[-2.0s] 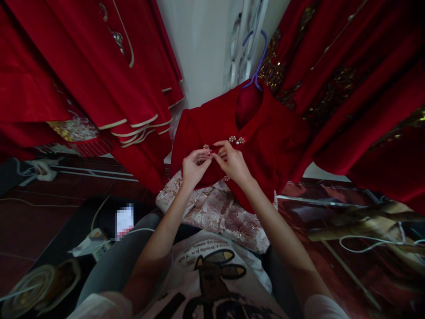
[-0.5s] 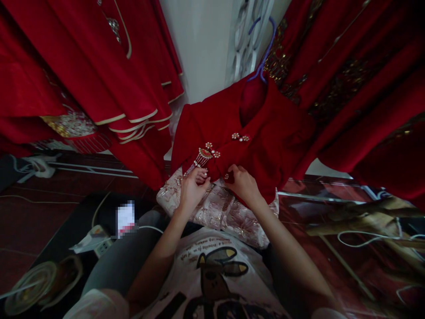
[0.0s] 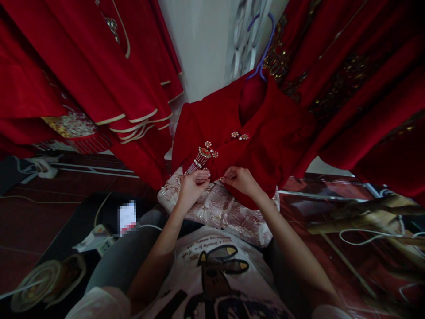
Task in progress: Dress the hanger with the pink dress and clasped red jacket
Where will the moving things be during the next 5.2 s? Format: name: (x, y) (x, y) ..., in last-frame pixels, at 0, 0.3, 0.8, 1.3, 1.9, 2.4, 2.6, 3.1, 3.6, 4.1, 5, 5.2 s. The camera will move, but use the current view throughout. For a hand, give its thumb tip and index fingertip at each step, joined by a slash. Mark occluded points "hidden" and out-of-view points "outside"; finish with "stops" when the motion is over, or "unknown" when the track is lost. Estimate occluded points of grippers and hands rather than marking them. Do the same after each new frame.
red jacket with pearl clasps: (238, 140) (238, 139) (237, 139) (237, 139) (237, 139) (236, 140) (237, 140) (238, 141) (241, 142) (249, 143) stops
left hand: (209, 181)/(209, 174) (209, 182)/(209, 175) (209, 178)/(209, 175) (193, 168)/(194, 162) (209, 179)/(209, 177) (211, 179)/(211, 177) (208, 159)/(210, 154) (212, 152)/(214, 150) (234, 143)/(241, 135) (246, 141)/(244, 136) (244, 138)/(246, 140) (243, 136)/(245, 142)
right hand: (222, 181)/(225, 179) (214, 177)/(217, 176) (214, 175)/(216, 176) (223, 168)/(222, 167) (214, 179)/(216, 176) (215, 181)/(218, 179) (220, 188)/(223, 185) (219, 187)/(223, 185) (229, 197)/(233, 193) (261, 211)/(262, 206) (259, 182)/(252, 175) (264, 159)/(260, 157)

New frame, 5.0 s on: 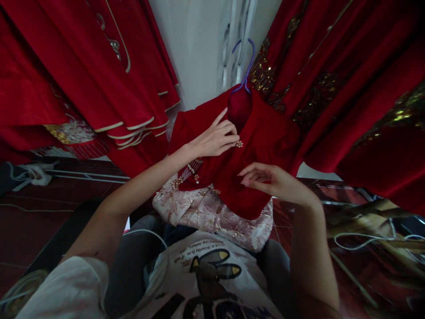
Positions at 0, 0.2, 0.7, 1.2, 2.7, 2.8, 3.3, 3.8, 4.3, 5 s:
red jacket with pearl clasps: (235, 151) (235, 151) (232, 123) (236, 119) (279, 197) stops
pink brocade dress: (211, 214) (211, 214) (211, 214) (211, 214) (218, 195) (219, 195) (221, 194) (225, 190) (219, 189) (219, 188)
left hand: (233, 143)/(235, 145) (232, 142)/(234, 147) (213, 124)/(214, 123) (203, 122)/(200, 112) (218, 152)/(216, 151) (226, 148)/(223, 147) (217, 147)/(214, 150) (240, 157)/(235, 158) (175, 128)/(175, 133) (197, 105)/(196, 107)
right hand: (245, 184)/(240, 177) (249, 162)/(247, 161) (229, 125)/(247, 121) (278, 117)/(284, 122) (274, 160)/(273, 162) (272, 158)/(272, 160) (309, 151)/(308, 150) (293, 111)/(292, 108) (287, 114)/(284, 112) (284, 115)/(282, 114)

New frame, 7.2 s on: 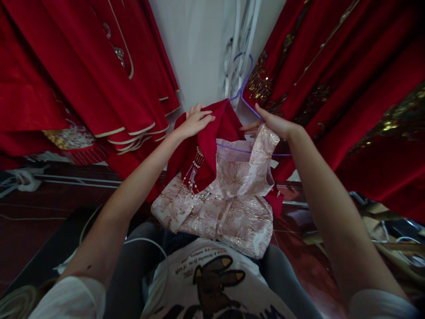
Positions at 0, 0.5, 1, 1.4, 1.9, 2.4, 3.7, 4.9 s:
red jacket with pearl clasps: (214, 133) (219, 131) (232, 127) (237, 130) (240, 132) (230, 138) (232, 159) (235, 160)
pink brocade dress: (222, 198) (213, 218) stops
left hand: (213, 116)/(214, 120) (213, 115)/(213, 120) (217, 118)/(217, 121) (216, 119)/(214, 123) (219, 122)/(216, 124) (219, 126)/(217, 124) (226, 153)/(225, 150) (232, 154)/(233, 152)
right hand: (254, 104)/(245, 122) (256, 119)/(260, 117) (308, 134)/(303, 123) (324, 123)/(339, 112) (284, 151)/(288, 152) (242, 159)/(246, 149) (237, 152)/(235, 145) (236, 153)/(238, 142)

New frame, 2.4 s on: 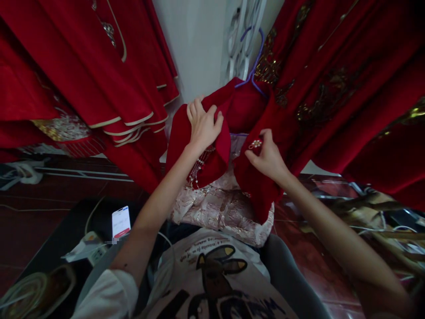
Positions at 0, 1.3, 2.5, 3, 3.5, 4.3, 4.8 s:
red jacket with pearl clasps: (234, 128) (237, 150) (239, 151) (238, 140) (238, 144) stops
left hand: (222, 114)/(220, 113) (230, 143)/(229, 140) (236, 145)/(237, 143) (242, 146)/(244, 143) (232, 145)/(239, 147) (222, 165)/(222, 163) (208, 154)/(201, 151)
right hand: (247, 150)/(252, 139) (243, 143)/(240, 134) (241, 143)/(243, 132) (241, 153)/(247, 129) (241, 168)/(249, 136) (235, 179)/(237, 169) (216, 179)/(226, 171)

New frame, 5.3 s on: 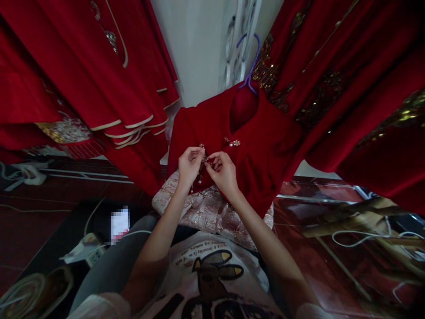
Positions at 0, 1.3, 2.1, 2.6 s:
left hand: (204, 149)/(202, 150) (208, 155)/(207, 150) (200, 162)/(198, 163) (204, 183)/(207, 180)
right hand: (207, 163)/(210, 158) (211, 150)/(214, 150) (221, 165)/(220, 161) (214, 184)/(218, 179)

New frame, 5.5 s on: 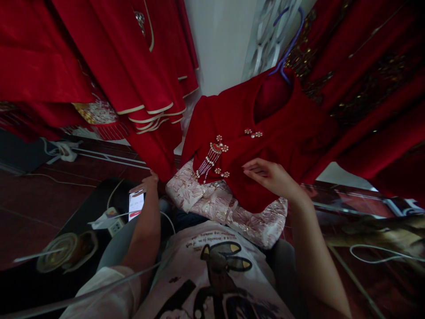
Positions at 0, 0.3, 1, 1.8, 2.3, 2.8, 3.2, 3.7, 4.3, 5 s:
right hand: (245, 174)/(243, 170) (247, 173)/(244, 170) (250, 172)/(248, 170) (239, 183)/(235, 176) (239, 183)/(236, 176) (245, 181)/(241, 174) (248, 181)/(244, 174) (251, 180)/(247, 172) (255, 180)/(251, 172) (256, 179)/(252, 171)

